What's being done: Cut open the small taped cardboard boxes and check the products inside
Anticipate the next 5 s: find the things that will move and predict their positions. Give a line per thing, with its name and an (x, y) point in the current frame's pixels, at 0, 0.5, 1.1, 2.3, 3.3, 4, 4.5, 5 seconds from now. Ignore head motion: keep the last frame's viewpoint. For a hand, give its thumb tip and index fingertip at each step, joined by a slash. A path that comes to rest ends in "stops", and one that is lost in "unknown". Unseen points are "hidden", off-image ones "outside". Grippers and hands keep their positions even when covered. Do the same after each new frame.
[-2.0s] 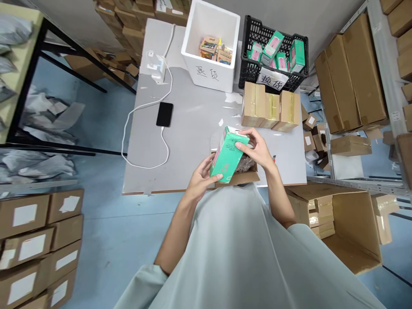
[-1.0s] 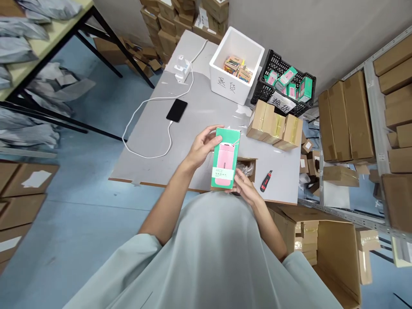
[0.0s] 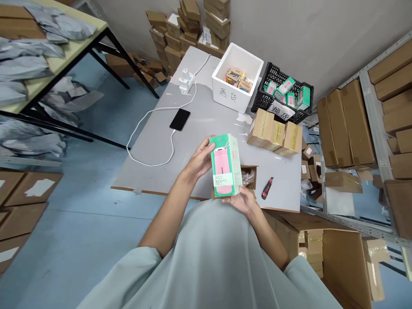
green and pink product box: (225, 166) (232, 161) (222, 159) (240, 160) (259, 168) (273, 169) (262, 178) (295, 155)
left hand: (217, 143)/(218, 140) (219, 146)/(220, 135) (221, 178)/(219, 158) (233, 180)/(224, 167) (250, 184)/(243, 172) (259, 179)/(251, 167) (252, 146)/(258, 147) (265, 159)/(259, 140)
right hand: (236, 187)/(222, 179) (235, 180)/(234, 165) (234, 174)/(240, 156) (239, 162)/(256, 143) (267, 169)/(272, 149) (282, 172)/(293, 159) (262, 200)/(266, 193) (319, 163)/(314, 160)

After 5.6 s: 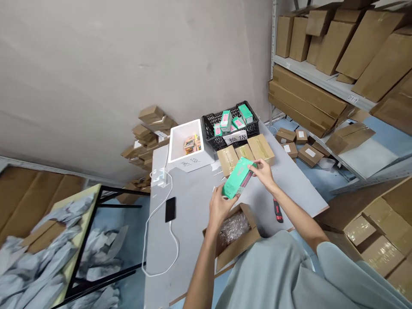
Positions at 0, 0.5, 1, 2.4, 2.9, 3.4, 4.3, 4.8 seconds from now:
open cardboard box: (232, 235) (232, 235) (232, 235) (216, 277) outside outside outside outside
green and pink product box: (238, 178) (233, 138) (229, 111) hidden hidden hidden hidden hidden
clear bubble wrap: (232, 230) (232, 230) (232, 230) (204, 287) outside outside outside outside
left hand: (237, 193)/(227, 182) (237, 150)/(230, 148) (233, 128)/(230, 128) outside outside unknown
right hand: (246, 164)/(252, 163) (237, 150)/(238, 147) (239, 117)/(241, 122) (221, 284)/(224, 260) outside outside outside outside

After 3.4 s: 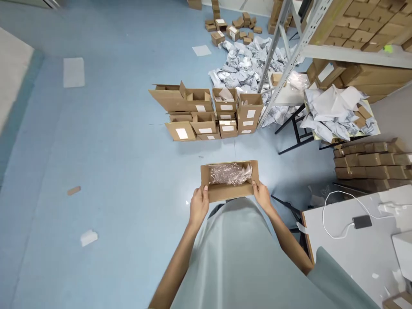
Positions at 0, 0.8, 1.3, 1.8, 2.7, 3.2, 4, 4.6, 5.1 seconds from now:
open cardboard box: (230, 180) (226, 125) (225, 123) (224, 124) (224, 122) (224, 122) (224, 122) hidden hidden
clear bubble wrap: (230, 174) (219, 108) (221, 107) (222, 108) (220, 95) hidden hidden hidden hidden
left hand: (205, 187)/(207, 192) (203, 114)/(206, 119) (210, 114)/(211, 116) unknown
right hand: (252, 181)/(250, 183) (235, 112)/(235, 118) (234, 110)/(234, 114) (231, 115)/(233, 116) (227, 107)/(228, 110) (228, 120)/(229, 121) (249, 179)/(249, 172) outside outside

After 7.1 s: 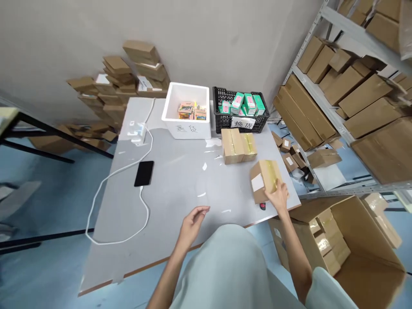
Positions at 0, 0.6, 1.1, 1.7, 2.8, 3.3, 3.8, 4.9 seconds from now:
small taped cardboard box: (266, 181) (209, 217) (216, 212) (214, 207) (212, 208) (213, 207) (212, 205) (212, 210)
left hand: (205, 210)/(207, 209) (190, 234)/(195, 221) (205, 230)/(201, 217) (202, 220)/(200, 217) (191, 216)/(190, 213) (192, 217)/(189, 213) (196, 221)/(196, 216) (187, 218)/(188, 214)
right hand: (263, 190)/(277, 180) (226, 233)/(218, 211) (229, 223)/(237, 208) (232, 206)/(231, 203) (231, 201)/(232, 203) (237, 202)/(236, 198) (230, 211)/(230, 207) (233, 206)/(232, 202)

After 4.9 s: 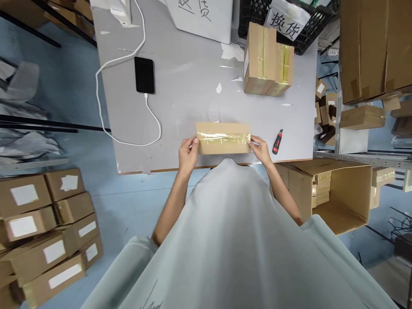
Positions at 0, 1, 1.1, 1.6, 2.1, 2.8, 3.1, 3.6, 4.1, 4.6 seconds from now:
small taped cardboard box: (223, 138) (222, 140) (221, 141) (232, 141) (234, 139) (232, 142) (243, 144) (234, 142) (223, 141) (239, 141)
right hand: (247, 141)/(245, 137) (239, 150)/(248, 135) (237, 153)/(244, 136) (257, 149)/(256, 138) (249, 142)/(250, 131) (249, 139)/(243, 142) (270, 137)/(267, 136) (256, 138)/(254, 132) (245, 139)/(244, 134) (264, 136)/(264, 134)

